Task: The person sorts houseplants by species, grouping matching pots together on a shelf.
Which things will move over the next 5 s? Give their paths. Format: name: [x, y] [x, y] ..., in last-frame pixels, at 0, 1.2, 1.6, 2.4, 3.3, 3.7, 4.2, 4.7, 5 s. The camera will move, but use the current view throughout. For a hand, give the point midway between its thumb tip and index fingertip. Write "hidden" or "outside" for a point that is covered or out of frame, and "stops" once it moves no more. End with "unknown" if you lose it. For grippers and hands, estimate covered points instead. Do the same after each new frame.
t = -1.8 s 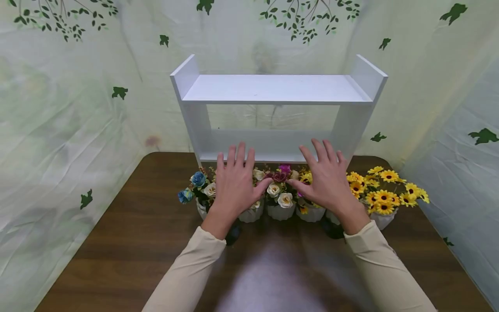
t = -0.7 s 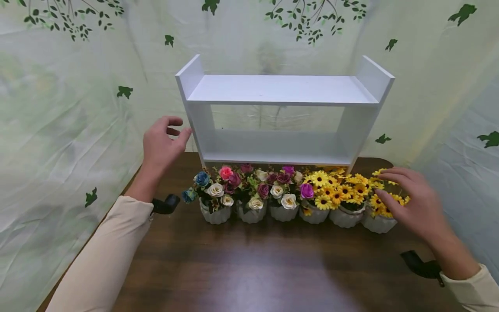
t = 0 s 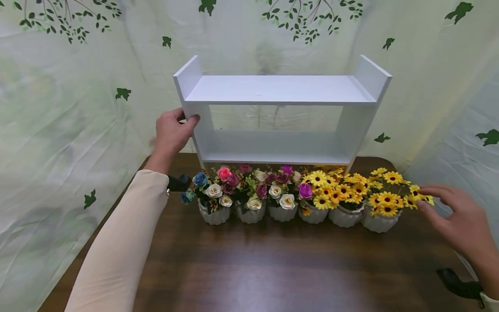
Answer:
wide white pot of yellow sunflowers: [385, 205] hidden [386, 201] [424, 184] [463, 112] [462, 69] [460, 35] [420, 28] [391, 28]

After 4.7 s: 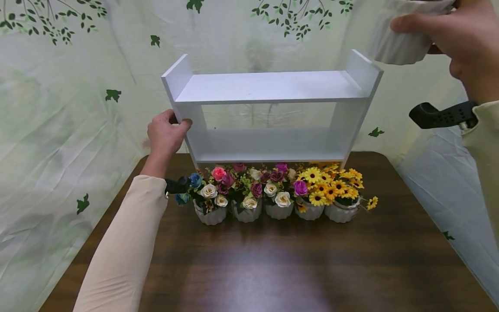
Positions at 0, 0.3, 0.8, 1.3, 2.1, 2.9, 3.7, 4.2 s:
wide white pot of yellow sunflowers: [409, 22] [380, 21] [346, 33] [338, 41] [336, 48] stops
right hand: [398, 10] [371, 15] [336, 36] [327, 46] [329, 54] [335, 46] [421, 111] [381, 180]

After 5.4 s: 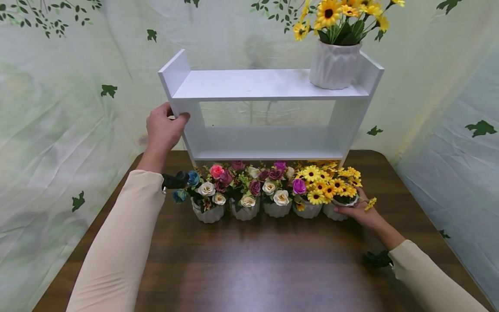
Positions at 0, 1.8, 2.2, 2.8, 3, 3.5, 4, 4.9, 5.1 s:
twine-tied white pot of sunflowers: [342, 193] [396, 185] [407, 183] [415, 163] [414, 151] [405, 124] [378, 96] [295, 53] [288, 48]
right hand: [334, 195] [386, 186] [399, 184] [402, 168] [405, 154] [393, 131] [365, 107] [286, 62] [277, 60]

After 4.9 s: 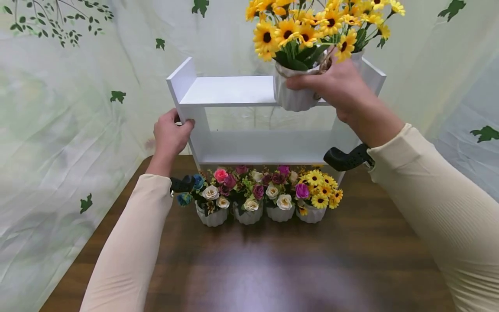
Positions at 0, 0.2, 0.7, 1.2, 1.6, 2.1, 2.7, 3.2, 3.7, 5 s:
twine-tied white pot of sunflowers: [297, 61] [290, 55] [287, 52] [284, 51] stops
right hand: [289, 69] [280, 67] [279, 65] [277, 63] [278, 58] [280, 58] [307, 124] [351, 194] [318, 201] [303, 202]

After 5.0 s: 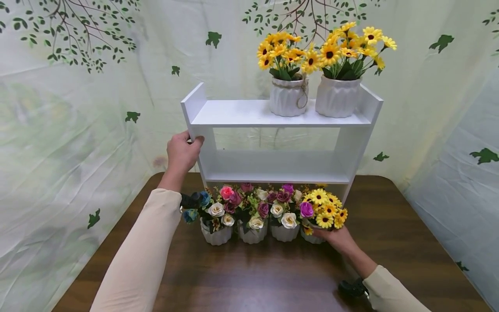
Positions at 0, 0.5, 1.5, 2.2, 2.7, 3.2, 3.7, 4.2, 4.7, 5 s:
white pot of dense yellow sunflowers: [320, 216] [321, 216] [354, 200] [359, 191] [348, 167] [315, 126] [274, 101] [246, 86] [241, 84] [239, 81]
right hand: [308, 219] [310, 219] [341, 204] [345, 196] [334, 171] [302, 133] [265, 108] [238, 95] [232, 93] [231, 91]

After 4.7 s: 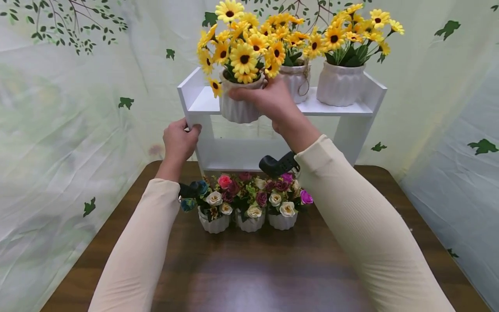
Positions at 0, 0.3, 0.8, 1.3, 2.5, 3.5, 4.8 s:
right hand: [231, 79] [230, 77] [233, 73] [239, 74] [268, 137] [309, 212] [283, 205]

